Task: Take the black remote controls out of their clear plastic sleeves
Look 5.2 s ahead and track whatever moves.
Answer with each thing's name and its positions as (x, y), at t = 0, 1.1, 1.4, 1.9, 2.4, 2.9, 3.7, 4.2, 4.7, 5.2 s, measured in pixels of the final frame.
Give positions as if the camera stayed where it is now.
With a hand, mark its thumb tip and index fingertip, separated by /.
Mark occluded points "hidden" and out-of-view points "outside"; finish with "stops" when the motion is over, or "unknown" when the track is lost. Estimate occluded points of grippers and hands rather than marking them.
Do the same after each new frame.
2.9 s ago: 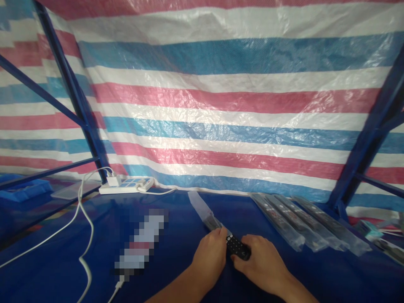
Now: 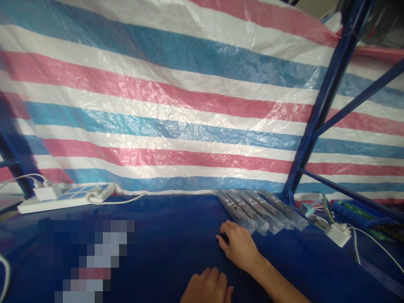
black remote control: (237, 211) (213, 219) (189, 241) (189, 241) (192, 244) (193, 239) (203, 235) (205, 226) (167, 255) (168, 255)
clear plastic sleeve: (235, 210) (210, 216) (187, 241) (191, 248) (193, 251) (185, 238) hidden (160, 261) (151, 251) (154, 251)
left hand: (221, 284)/(220, 287) (197, 231)/(195, 235) (172, 217)/(169, 219) (165, 215)/(169, 216) (170, 215)/(173, 220) (167, 191)/(169, 195) (149, 143)/(149, 149) (159, 206)/(158, 213) (150, 212)/(153, 215) (166, 201)/(166, 203)
right hand: (221, 234)/(221, 236) (217, 238)/(218, 249) (197, 270)/(202, 279) (207, 245)/(215, 259) (209, 241)/(217, 256) (213, 233)/(223, 248) (211, 256)/(218, 257) (213, 245)/(221, 250) (173, 280)/(185, 275) (250, 221)/(249, 228)

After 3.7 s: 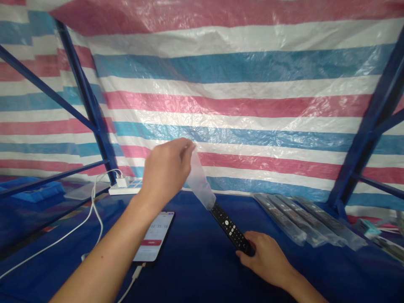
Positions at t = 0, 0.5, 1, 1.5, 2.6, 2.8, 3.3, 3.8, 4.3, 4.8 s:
black remote control: (232, 231) (234, 222) (202, 241) stops
clear plastic sleeve: (199, 180) (200, 239) (191, 232) (199, 227) stops
black remote control: (279, 217) (279, 217) (279, 217) (274, 211) (238, 230) (237, 231) (243, 228) (241, 223) (243, 225) (261, 210)
clear plastic sleeve: (282, 220) (282, 220) (282, 220) (275, 214) (242, 234) (241, 235) (245, 224) (244, 216) (246, 208) (224, 169)
left hand: (192, 146)/(191, 151) (193, 199)/(192, 205) (186, 204)/(188, 207) (199, 196)/(199, 198) (216, 201)/(219, 200) (220, 203)/(219, 208) (225, 182)/(225, 186) (228, 174)/(227, 179) (235, 168)/(232, 174) (194, 147)/(194, 156)
right hand: (241, 250)/(247, 254) (242, 242)/(250, 247) (207, 262)/(217, 262) (283, 226)/(281, 234) (255, 231)/(263, 246) (255, 230)/(264, 246) (255, 230)/(262, 239) (247, 257)/(253, 248) (242, 249)/(247, 246) (262, 225)/(271, 233)

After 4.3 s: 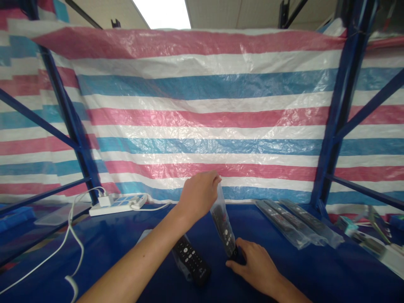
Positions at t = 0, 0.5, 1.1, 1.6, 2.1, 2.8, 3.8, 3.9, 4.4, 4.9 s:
black remote control: (228, 236) (247, 218) (216, 243) (216, 249) stops
clear plastic sleeve: (223, 219) (202, 181) (205, 244) (204, 240) stops
black remote control: (282, 222) (282, 222) (282, 222) (276, 217) (257, 227) (240, 237) (241, 230) (243, 228) (244, 228) (262, 221)
clear plastic sleeve: (285, 225) (285, 225) (285, 225) (278, 220) (256, 224) (244, 242) (245, 233) (245, 228) (244, 206) (230, 185)
left hand: (218, 179)/(216, 184) (179, 161)/(179, 169) (191, 214)/(193, 217) (192, 206)/(190, 209) (216, 214)/(216, 217) (219, 214)/(220, 217) (221, 198)/(224, 197) (225, 189)/(227, 190) (232, 168)/(230, 173) (198, 164)/(200, 171)
right hand: (231, 261)/(236, 257) (250, 233)/(259, 241) (230, 268)/(237, 271) (281, 229)/(286, 230) (259, 243)/(260, 255) (252, 239)/(261, 254) (258, 229)/(268, 246) (258, 230)/(265, 242) (249, 252)/(253, 248) (262, 232)/(274, 238)

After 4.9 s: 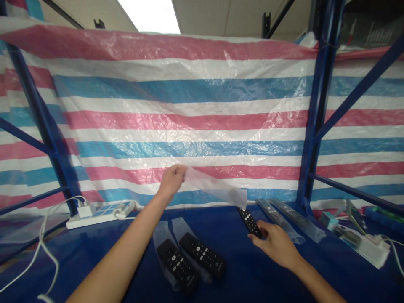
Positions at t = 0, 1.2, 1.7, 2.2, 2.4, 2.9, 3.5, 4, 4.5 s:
black remote control: (250, 222) (222, 245) stops
clear plastic sleeve: (217, 188) (206, 233) stops
black remote control: (278, 219) (274, 216) (249, 224) (243, 237) (242, 235) (242, 234) (241, 222) (248, 224) (250, 212)
clear plastic sleeve: (281, 222) (275, 218) (248, 222) (249, 242) (247, 240) (246, 238) (237, 212) (224, 180) (231, 233)
left hand: (186, 168)/(188, 175) (194, 208)/(193, 213) (211, 214)/(211, 215) (222, 213)/(224, 218) (219, 213)/(221, 211) (222, 209)/(223, 211) (226, 176)/(226, 183) (217, 151)/(217, 158) (208, 208)/(209, 212)
right hand: (251, 233)/(262, 239) (281, 227)/(284, 233) (258, 243)/(262, 256) (253, 234)/(264, 247) (254, 233)/(264, 246) (254, 230)/(265, 245) (252, 241)/(257, 238) (255, 242)/(263, 245) (255, 228)/(265, 234)

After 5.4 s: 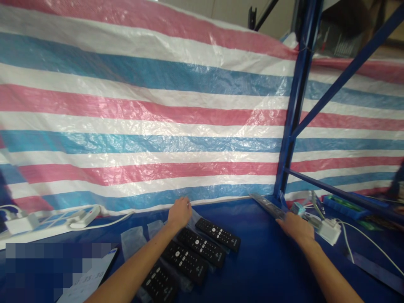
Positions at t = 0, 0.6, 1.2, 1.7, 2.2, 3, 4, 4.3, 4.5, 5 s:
black remote control: (271, 209) (239, 220) (240, 225) (242, 225) (246, 218) (264, 209) (233, 222) (233, 222) (233, 221) (244, 208)
clear plastic sleeve: (273, 210) (237, 218) (245, 229) (247, 228) (245, 217) (228, 175) (218, 214) (219, 216) (219, 216) (223, 215)
left hand: (188, 203)/(189, 205) (208, 211)/(209, 211) (220, 206)/(221, 211) (220, 206)/(220, 209) (223, 185)/(224, 188) (202, 156)/(203, 160) (200, 200)/(199, 201) (201, 204)/(202, 204) (210, 209)/(211, 211) (247, 231)/(241, 228)
right hand: (277, 216)/(280, 218) (251, 238)/(257, 244) (250, 218)/(258, 230) (252, 216)/(259, 229) (256, 210)/(262, 220) (266, 219)/(270, 221) (250, 213)/(255, 216) (246, 217)/(251, 221) (241, 229)/(246, 227) (250, 218)/(253, 219)

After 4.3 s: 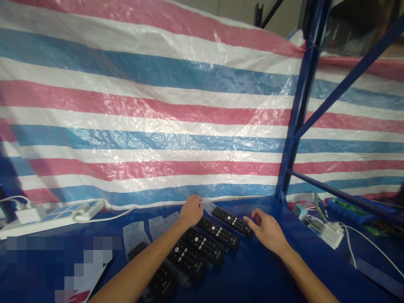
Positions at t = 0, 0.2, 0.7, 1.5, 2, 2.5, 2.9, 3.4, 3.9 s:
black remote control: (232, 221) (232, 220) (244, 207) (256, 217) (262, 225) (257, 228) (251, 228) (244, 224) (244, 225)
clear plastic sleeve: (218, 214) (218, 214) (223, 213) (225, 208) (222, 206) (220, 206) (219, 207) (225, 210) (225, 211)
left hand: (202, 202)/(202, 202) (210, 208)/(211, 209) (247, 230)/(240, 227) (231, 221)/(233, 224) (226, 211)/(227, 215) (228, 217)/(230, 218) (227, 215)/(229, 217) (233, 221)/(238, 222) (235, 220)/(240, 226)
right hand: (246, 216)/(251, 221) (240, 229)/(245, 226) (250, 218)/(253, 219) (263, 227)/(267, 227) (277, 239)/(285, 241) (270, 241)/(277, 241) (264, 243)/(269, 242) (253, 236)/(258, 238) (254, 237)/(252, 237)

